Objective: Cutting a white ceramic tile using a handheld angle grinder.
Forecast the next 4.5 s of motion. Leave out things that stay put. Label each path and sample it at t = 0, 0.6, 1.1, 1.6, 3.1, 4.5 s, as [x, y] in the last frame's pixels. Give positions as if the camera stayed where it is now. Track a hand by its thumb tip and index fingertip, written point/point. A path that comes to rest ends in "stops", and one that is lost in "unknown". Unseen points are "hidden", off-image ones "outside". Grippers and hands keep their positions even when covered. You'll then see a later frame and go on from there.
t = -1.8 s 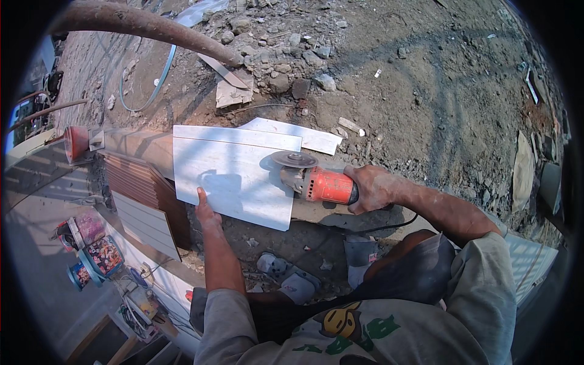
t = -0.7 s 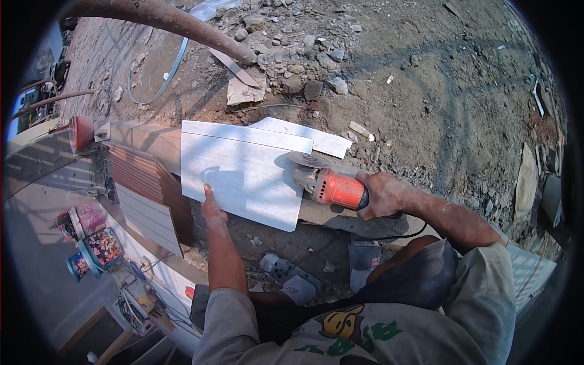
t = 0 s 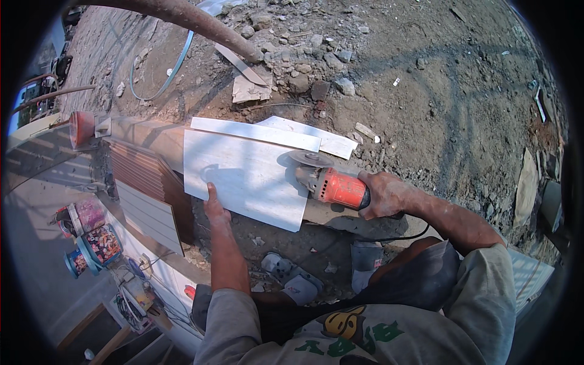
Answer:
red angle grinder: [343, 189] [350, 191] [328, 194] [300, 189] [412, 89] [337, 131]
right hand: [367, 214]/[365, 186] [372, 220]/[373, 191] [356, 220]/[357, 193] [331, 215]/[331, 187] [404, 115]/[425, 108] [334, 165]/[346, 140]

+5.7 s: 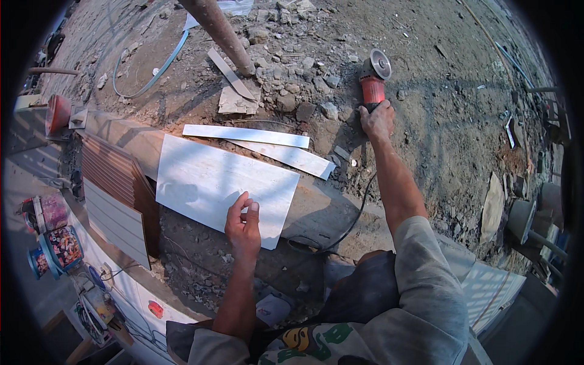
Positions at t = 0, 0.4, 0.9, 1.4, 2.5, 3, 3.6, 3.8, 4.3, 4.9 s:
narrow white tile strip: [246, 134] [246, 134] [232, 136] [206, 149] [220, 164] [212, 161] [212, 175] [216, 176] [211, 166] [221, 161]
left hand: [256, 205]/[248, 195] [254, 211]/[247, 201] [236, 220]/[230, 210] [201, 217]/[196, 208] [206, 170]/[199, 153] [189, 165]/[165, 156] [184, 181]/[162, 177] [185, 183]/[163, 176] [173, 173]/[155, 160] [163, 153]/[150, 145]
right hand: [364, 109]/[385, 107] [361, 115]/[383, 110] [281, 154]/[284, 141] [252, 183]/[258, 163] [249, 198]/[252, 172] [253, 186]/[258, 177] [253, 215]/[247, 195] [258, 217]/[252, 195] [254, 206]/[252, 186] [261, 200]/[266, 178]

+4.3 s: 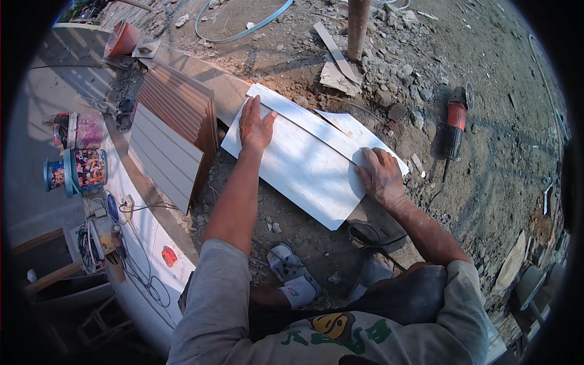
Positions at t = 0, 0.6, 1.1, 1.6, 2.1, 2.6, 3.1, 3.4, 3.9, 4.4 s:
narrow white tile strip: [310, 124] [321, 121] [324, 122] [329, 120] [329, 121] [336, 123] [340, 125] [339, 126] [337, 127] [333, 129]
left hand: [275, 114]/[259, 96] [269, 92]/[253, 81] [272, 94]/[258, 83] [270, 91]/[265, 76] [264, 92]/[269, 77] [268, 98]/[276, 83] [272, 97]/[280, 83] [263, 98]/[273, 80] [341, 127]/[332, 115] [342, 133]/[333, 124]
right hand: [361, 171]/[368, 151] [367, 168]/[377, 150] [373, 174]/[383, 154] [376, 169]/[387, 153] [374, 168]/[384, 156] [378, 169]/[388, 154] [391, 163]/[390, 156] [389, 162]/[387, 159] [387, 166]/[385, 163] [387, 166]/[384, 163]

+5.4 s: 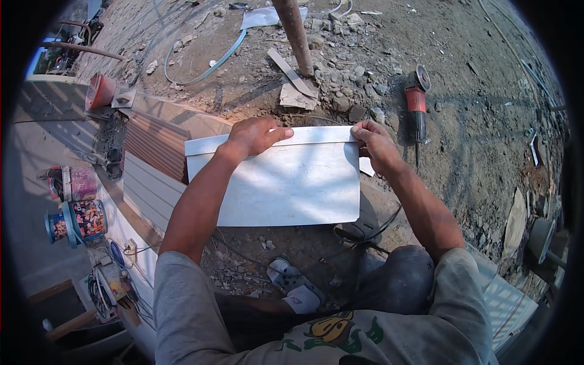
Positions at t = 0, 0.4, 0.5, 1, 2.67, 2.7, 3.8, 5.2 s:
large white ceramic tile: [276, 181] [300, 194] [298, 197] [289, 174] [292, 156] [295, 157] [287, 147] [273, 173]
narrow white tile strip: [272, 138] [249, 169] [237, 185] hidden hidden hidden hidden hidden
left hand: [293, 135]/[273, 139] [246, 167]/[256, 176] [232, 183]/[250, 189] [232, 193]/[250, 191] [253, 169]/[266, 191] [251, 171]/[264, 193] [246, 169]/[260, 191] [228, 203]/[239, 213]
right hand: [354, 127]/[354, 129] [265, 102]/[269, 91] [243, 111]/[246, 92] [316, 174]/[322, 172] [298, 175]/[305, 160] [291, 192]/[298, 176] [291, 208]/[296, 200] [267, 235]/[269, 228]

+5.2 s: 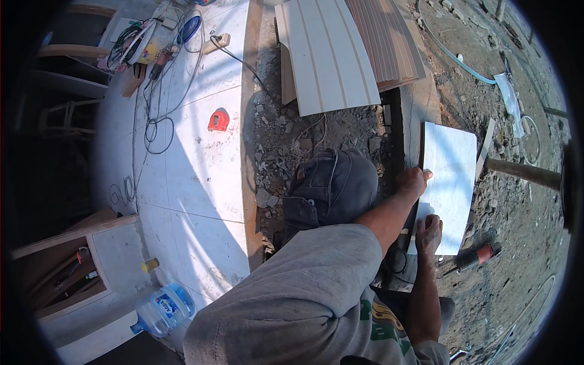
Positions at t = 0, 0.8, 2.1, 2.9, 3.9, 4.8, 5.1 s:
large white ceramic tile: [448, 187] [446, 176] [448, 182] [444, 188] [454, 206] [434, 182] [437, 180]
left hand: [431, 170]/[417, 176] [442, 165]/[428, 180] [458, 176]/[443, 188] [451, 181]/[436, 197] [475, 208]/[460, 184] [478, 196]/[487, 190] [479, 193]/[485, 188]
right hand: [422, 218]/[429, 217] [437, 212]/[444, 210] [479, 225]/[483, 224] [477, 228]/[476, 229] [470, 254]/[459, 251] [446, 220]/[435, 203] [446, 214]/[432, 200]

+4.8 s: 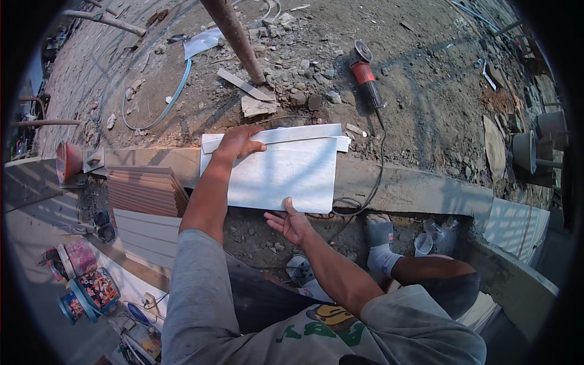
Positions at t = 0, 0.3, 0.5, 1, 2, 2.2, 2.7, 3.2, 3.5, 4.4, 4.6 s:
narrow white tile strip: [274, 136] [276, 132] [268, 139] [255, 172] [241, 201] [236, 202] [270, 179] [285, 148] [265, 141] stops
left hand: [264, 149]/[261, 129] [264, 142]/[263, 127] [255, 144]/[254, 140] [247, 174]/[252, 168] [176, 188]/[176, 185] [168, 191]/[167, 186] [191, 185]/[189, 180] [200, 148]/[196, 146] [195, 141]/[193, 138] [200, 140]/[198, 136] [202, 137]/[200, 134]
right hand: [288, 197]/[276, 202] [285, 192]/[274, 203] [289, 204]/[289, 215] [323, 196]/[325, 189] [319, 212]/[321, 212] [315, 213]/[318, 213] [347, 183]/[353, 177] [353, 156]/[357, 147] [332, 154]/[337, 142] [319, 148]/[326, 141] [321, 145]/[328, 138]

